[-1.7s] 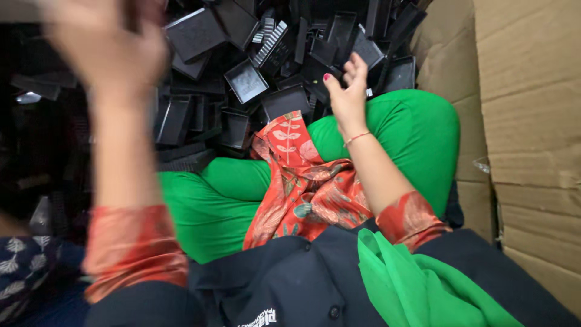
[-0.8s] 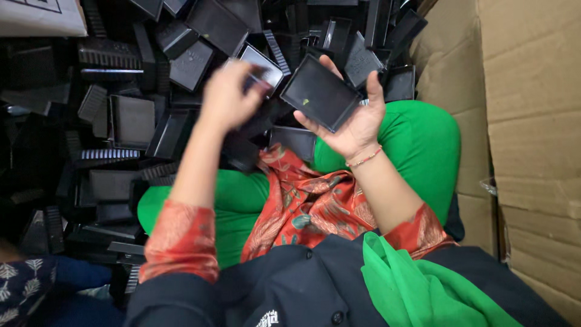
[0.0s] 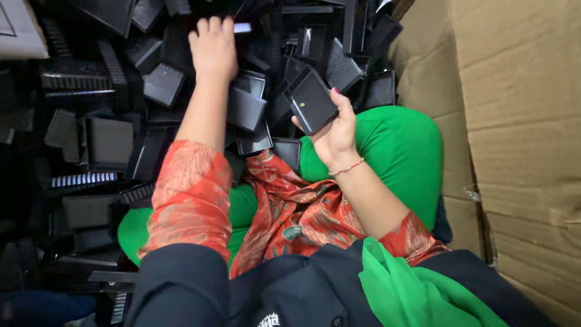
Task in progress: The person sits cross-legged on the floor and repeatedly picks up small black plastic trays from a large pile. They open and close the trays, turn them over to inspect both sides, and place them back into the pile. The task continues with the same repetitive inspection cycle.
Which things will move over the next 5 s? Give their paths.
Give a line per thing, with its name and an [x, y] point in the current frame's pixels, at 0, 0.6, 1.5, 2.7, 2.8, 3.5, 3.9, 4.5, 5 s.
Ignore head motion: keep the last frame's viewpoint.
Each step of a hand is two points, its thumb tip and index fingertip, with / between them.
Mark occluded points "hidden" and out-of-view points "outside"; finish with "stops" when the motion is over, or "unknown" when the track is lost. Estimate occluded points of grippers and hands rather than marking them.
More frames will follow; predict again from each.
black ribbed tray with yellow dot: [311, 100] [295, 97] [263, 126] hidden hidden hidden hidden hidden hidden
smooth black plastic tray: [227, 32] [267, 135] [249, 211] hidden hidden hidden hidden hidden hidden
black ribbed plastic tray: [243, 108] [243, 108] [243, 108] [243, 108] [243, 108] [294, 114] [311, 96] [303, 96] [294, 101]
black embossed plastic tray: hidden [182, 83] [182, 83] [182, 83] [182, 83] [182, 83] [177, 71] [171, 55] [263, 108]
left hand: [230, 44]/[231, 19] [259, 108]/[249, 85] [245, 132]/[243, 114] unknown
right hand: [335, 91]/[312, 87] [304, 105]/[293, 77] [282, 140]/[262, 109] [276, 128]/[270, 116] [284, 114]/[280, 103] [283, 125]/[281, 97] [310, 117]/[301, 75] [321, 100]/[285, 82] [300, 99]/[282, 86]

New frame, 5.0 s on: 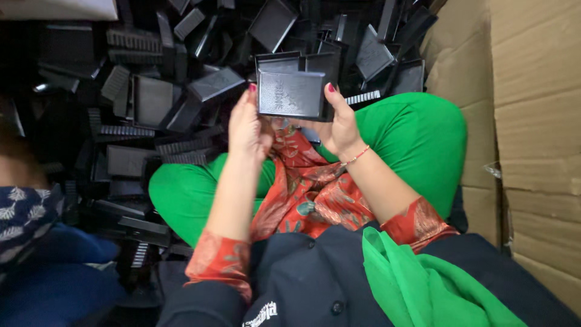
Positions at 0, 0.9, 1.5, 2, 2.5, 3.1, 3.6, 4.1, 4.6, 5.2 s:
black ribbed plastic tray: [321, 84] [352, 79] [325, 82] [298, 89] [290, 106] [287, 105] [266, 108] hidden hidden hidden
smooth black plastic tray: hidden [230, 54] [242, 53] [280, 106] [275, 117] [278, 112] [264, 117] hidden hidden hidden
black ribbed plastic tray: hidden hidden hidden [235, 92] [235, 92] [235, 92] [235, 92] [235, 92] [239, 86] [251, 69]
left hand: [248, 84]/[264, 83] [239, 63]/[233, 47] [229, 76]/[220, 61] [303, 126]/[269, 85] [282, 124]/[267, 83] [280, 110]/[270, 91] [265, 112]/[214, 93] unknown
right hand: [327, 88]/[311, 75] [339, 87]/[350, 68] [331, 89]/[324, 71] [303, 108]/[301, 76] [297, 119]/[293, 92] [300, 125]/[292, 94] [297, 127]/[291, 94] [304, 108]/[302, 90] [302, 123]/[299, 98] [311, 129]/[310, 106]

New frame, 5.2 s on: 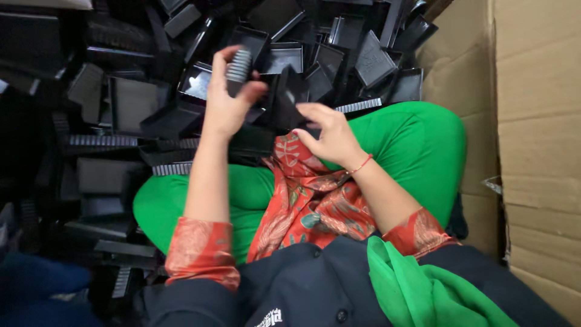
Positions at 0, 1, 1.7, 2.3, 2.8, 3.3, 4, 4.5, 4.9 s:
black embossed plastic tray: [289, 98] [292, 113] stops
black ribbed plastic tray: [239, 71] [286, 81] [289, 98] [280, 106] [209, 88] hidden hidden hidden hidden
smooth black plastic tray: hidden [339, 59] [309, 84] [291, 97] [213, 76] hidden hidden hidden hidden
black ribbed plastic tray: hidden hidden [329, 59] [329, 59] [329, 59] [321, 65] [320, 41] [332, 43] [322, 50]
left hand: [265, 91]/[246, 59] [300, 104]/[279, 56] [305, 127]/[279, 69] [281, 110]/[267, 71] [208, 91]/[150, 67] [97, 7]/[66, 3] [203, 89]/[198, 82] [237, 84]/[233, 78] [226, 98]/[226, 87]
right hand: [299, 132]/[297, 108] [329, 73]/[346, 24] [320, 110]/[313, 73] [296, 132]/[290, 87] [289, 120]/[283, 101] [309, 66]/[310, 49] [333, 57]/[326, 28] [377, 43]/[329, 16] [353, 50]/[323, 33]

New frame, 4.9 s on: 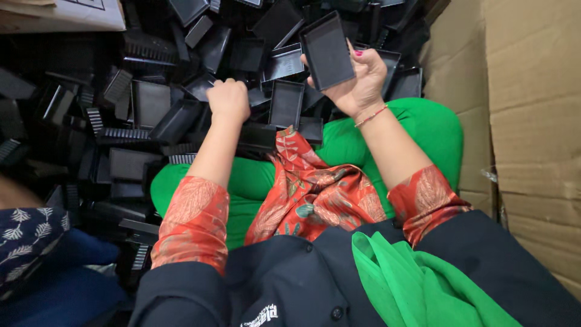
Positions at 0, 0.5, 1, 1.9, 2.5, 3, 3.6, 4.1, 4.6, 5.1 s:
black ribbed plastic tray: [327, 50] [306, 67] [296, 71] [284, 98] [292, 82] [282, 102] [221, 101] hidden hidden hidden
smooth black plastic tray: [207, 88] [279, 81] [274, 110] [273, 106] [269, 104] [273, 108] [217, 110] hidden hidden hidden
black ribbed plastic tray: hidden hidden hidden hidden hidden hidden hidden hidden [299, 72] [310, 55]
left hand: [240, 98]/[240, 88] [249, 78]/[246, 61] [269, 104]/[259, 81] [273, 103]/[258, 78] [263, 110]/[250, 78] [269, 109]/[254, 84] [228, 112]/[171, 104] unknown
right hand: [359, 50]/[331, 35] [322, 72]/[301, 50] [297, 96]/[291, 59] [287, 127]/[276, 78] [292, 105]/[280, 70] [284, 121]/[273, 81] [289, 124]/[276, 100] [302, 84]/[298, 69] [320, 63]/[288, 76] [308, 73]/[314, 39]

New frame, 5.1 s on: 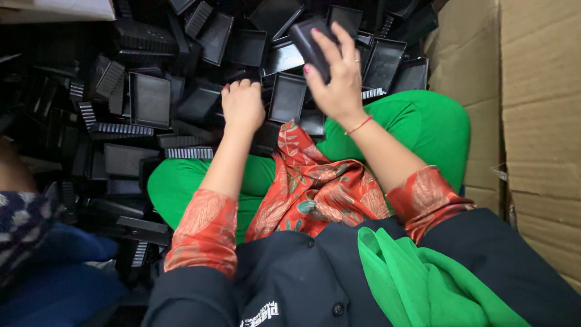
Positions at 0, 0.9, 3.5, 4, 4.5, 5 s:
black ribbed plastic tray: [313, 47] [280, 78] hidden hidden hidden hidden
smooth black plastic tray: [243, 80] [259, 91] hidden hidden hidden hidden
black ribbed plastic tray: hidden [330, 54] [330, 54] [330, 54] [326, 31] [379, 45]
left hand: [255, 98]/[254, 91] [281, 105]/[239, 69] [40, 29]/[27, 23] outside/[4, 12] unknown
right hand: [311, 66]/[318, 30] [292, 95]/[279, 65] [304, 91]/[297, 79] [314, 109]/[301, 89] [338, 50]/[340, 32] [421, 10]/[375, 17]

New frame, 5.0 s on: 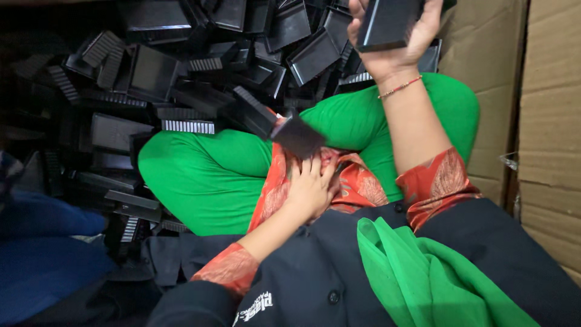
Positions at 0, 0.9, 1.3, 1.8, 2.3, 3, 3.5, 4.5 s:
black ribbed plastic tray: [389, 23] [348, 26] [323, 66] [309, 72] [303, 80] [266, 81] hidden hidden
smooth black plastic tray: [298, 136] [274, 136] [292, 80] [296, 94] [296, 94] [266, 91] hidden hidden
smooth black plastic tray: hidden hidden hidden hidden [318, 53] [318, 53] [318, 53] [352, 33]
left hand: [339, 185]/[335, 150] [273, 153]/[274, 133] [270, 78]/[269, 69] [289, 95]/[280, 59] [295, 96]/[287, 65] [273, 93]/[224, 84] outside [294, 58]/[285, 30]
right hand: outside [374, 3]/[337, 3] [332, 65]/[308, 46] [312, 89]/[309, 47] [307, 91]/[296, 60] [298, 101]/[286, 66] [339, 40]/[344, 15] [363, 35]/[334, 31]

